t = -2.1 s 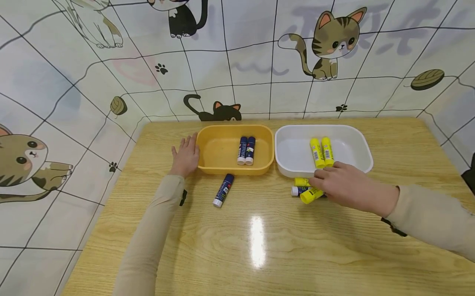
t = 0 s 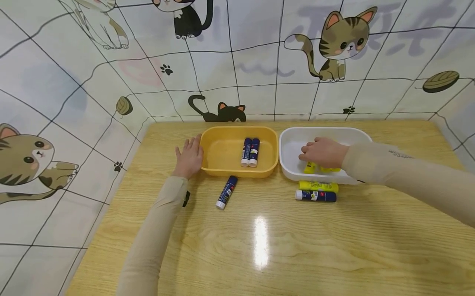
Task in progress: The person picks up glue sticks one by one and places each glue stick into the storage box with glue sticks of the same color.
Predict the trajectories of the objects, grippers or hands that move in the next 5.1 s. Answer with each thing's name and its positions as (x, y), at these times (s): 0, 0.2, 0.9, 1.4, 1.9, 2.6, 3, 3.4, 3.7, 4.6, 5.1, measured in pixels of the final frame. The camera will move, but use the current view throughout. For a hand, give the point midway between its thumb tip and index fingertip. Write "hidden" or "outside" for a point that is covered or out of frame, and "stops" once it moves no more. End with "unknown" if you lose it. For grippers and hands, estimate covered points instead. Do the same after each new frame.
dark blue glue stick: (316, 196) (316, 196) (316, 196) (316, 196) (316, 196) (304, 195) (303, 197) (303, 203) (300, 204) (283, 198) (272, 190)
right hand: (313, 162) (312, 164) (311, 157) (314, 168) (317, 189) (320, 194) (319, 194) (318, 199) (313, 202) (297, 193) (286, 183)

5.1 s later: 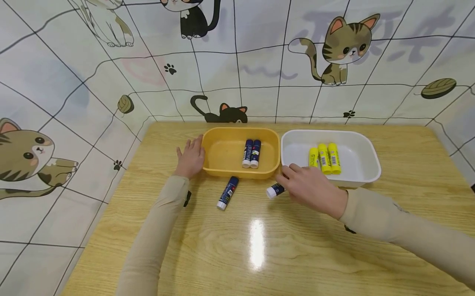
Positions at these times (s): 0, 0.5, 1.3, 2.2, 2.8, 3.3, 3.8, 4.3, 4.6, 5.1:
dark blue glue stick: (277, 190) (267, 182) (254, 163) (243, 155) (244, 155) (257, 154) stops
right hand: (288, 183) (280, 174) (263, 157) (243, 147) (238, 149) (241, 150) (243, 150) (249, 162) (255, 166) (272, 172)

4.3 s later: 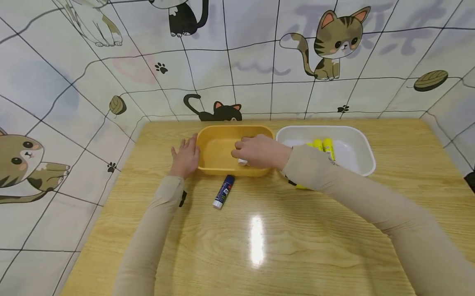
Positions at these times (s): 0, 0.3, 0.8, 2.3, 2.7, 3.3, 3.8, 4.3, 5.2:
yellow glue stick: (303, 187) hidden hidden (306, 184) (304, 186) (301, 191) (305, 180) (321, 161) (337, 142)
right hand: (243, 161) (248, 164) (266, 170) (321, 185) (318, 186) (315, 191) (320, 185) (330, 165) (337, 143)

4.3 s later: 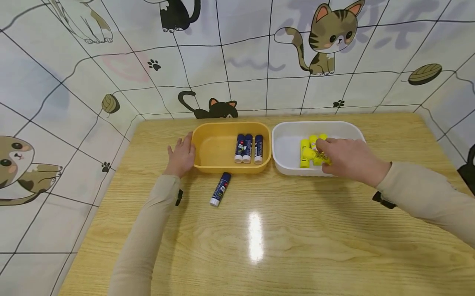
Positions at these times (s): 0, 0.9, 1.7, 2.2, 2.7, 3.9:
yellow glue stick: (316, 157) (333, 138) (339, 143) (342, 148) stops
right hand: (326, 161) (333, 139) (339, 145) (343, 147) (342, 148) (297, 150)

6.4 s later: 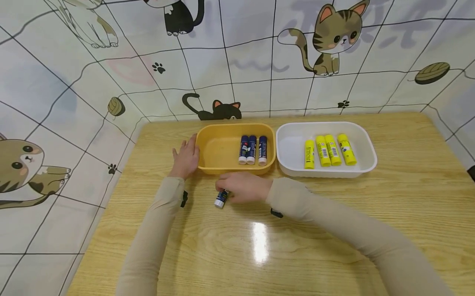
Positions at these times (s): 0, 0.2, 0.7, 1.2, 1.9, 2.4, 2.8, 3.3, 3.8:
dark blue glue stick: (222, 197) (221, 198) (220, 200) (219, 209) (218, 192) (224, 176) (225, 164) (229, 155) (231, 157)
right hand: (228, 196) (223, 194) (223, 195) (223, 205) (224, 184) (229, 173) (232, 161) (234, 151) (235, 153)

